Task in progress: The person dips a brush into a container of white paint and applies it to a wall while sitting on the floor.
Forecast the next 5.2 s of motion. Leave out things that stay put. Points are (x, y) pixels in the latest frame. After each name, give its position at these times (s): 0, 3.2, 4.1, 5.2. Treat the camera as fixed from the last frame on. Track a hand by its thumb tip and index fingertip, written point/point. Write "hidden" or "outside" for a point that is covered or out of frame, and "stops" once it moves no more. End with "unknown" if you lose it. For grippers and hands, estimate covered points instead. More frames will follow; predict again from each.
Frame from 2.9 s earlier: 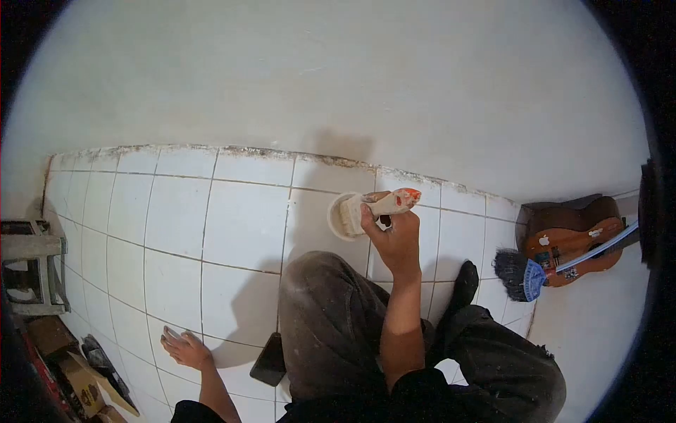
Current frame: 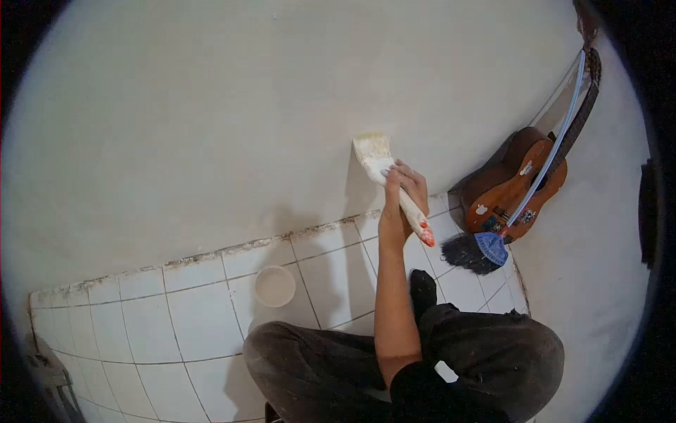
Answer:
white paintbrush with red-tipped handle: (393, 185) (386, 221) (271, 275) (271, 280)
right hand: (397, 171)/(393, 169) (382, 223)/(350, 211) (262, 287)/(255, 272) (262, 294)/(254, 276)

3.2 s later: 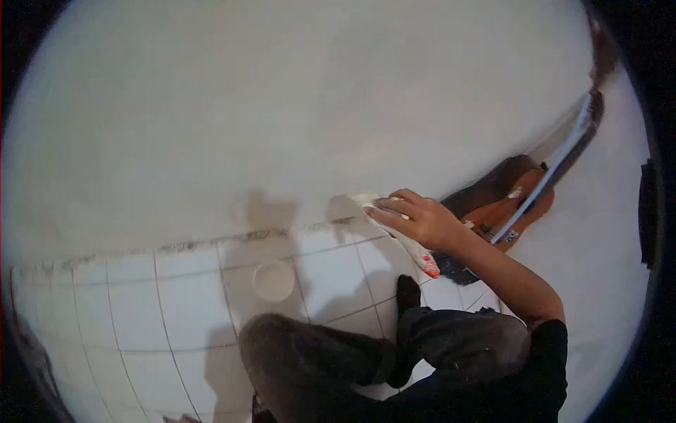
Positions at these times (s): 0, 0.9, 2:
white paintbrush with red-tipped handle: (395, 231) (278, 270) (277, 276)
right hand: (390, 231)/(365, 218) (268, 282)/(260, 266) (267, 288)/(259, 270)

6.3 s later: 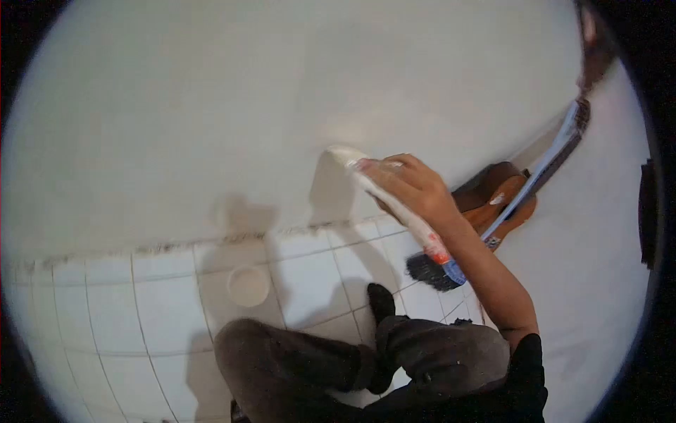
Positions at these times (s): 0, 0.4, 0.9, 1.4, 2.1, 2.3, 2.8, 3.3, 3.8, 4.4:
white paintbrush with red-tipped handle: (378, 191) (297, 255) (260, 276) (255, 280) (265, 269) (281, 258) (322, 231) (269, 274) (249, 282) (254, 275)
right hand: (374, 196)/(360, 171) (278, 266)/(269, 244) (247, 291)/(243, 272) (246, 294)/(241, 274) (252, 283)/(252, 262) (267, 267)/(273, 249) (315, 223)/(311, 215) (257, 291)/(251, 269) (244, 298)/(238, 278) (246, 291)/(240, 271)

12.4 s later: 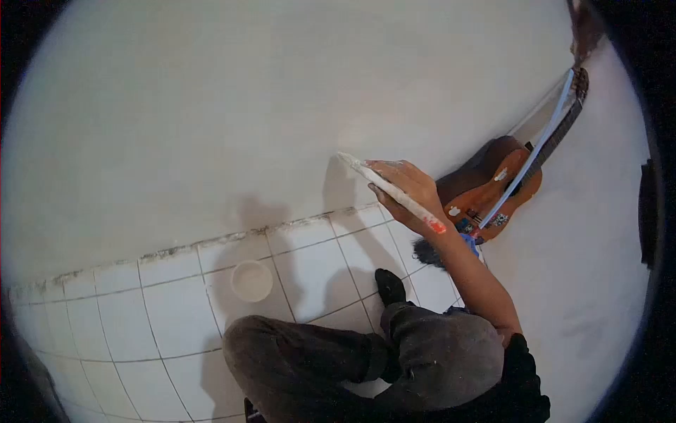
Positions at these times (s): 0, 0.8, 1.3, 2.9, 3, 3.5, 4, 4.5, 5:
white paintbrush with red-tipped handle: (389, 189) (257, 271) (254, 274) (448, 162) (443, 159) (405, 179) (406, 165) (413, 151) (421, 146)
right hand: (371, 192)/(365, 168) (247, 285)/(243, 266) (244, 290)/(238, 270) (430, 155)/(439, 136) (431, 152)/(436, 134) (402, 174)/(397, 159) (401, 162)/(396, 147) (407, 146)/(400, 130) (414, 138)/(411, 123)

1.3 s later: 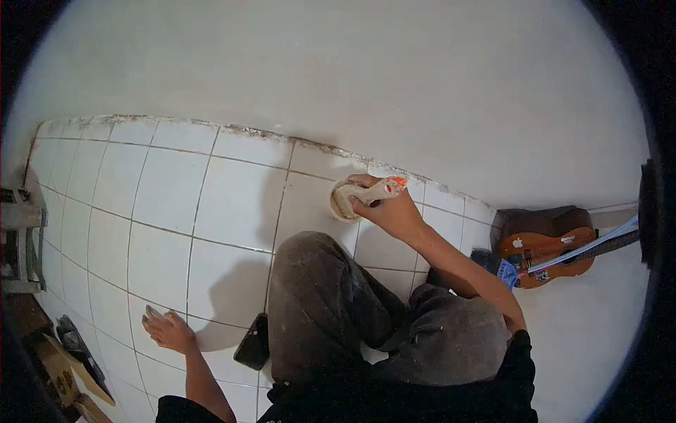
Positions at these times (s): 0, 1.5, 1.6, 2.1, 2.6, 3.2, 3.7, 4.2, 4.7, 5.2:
white paintbrush with red-tipped handle: (369, 195) (568, 199) (567, 195) (532, 191) (536, 181) (550, 174) (557, 174) (519, 190) (582, 180) (499, 198)
right hand: (351, 204)/(352, 183) (559, 186)/(572, 176) (562, 183)/(572, 173) (531, 185)/(535, 171) (533, 175)/(538, 162) (547, 167)/(550, 152) (555, 165)/(559, 153) (517, 182)/(520, 169) (575, 166)/(583, 155) (491, 190)/(498, 175)

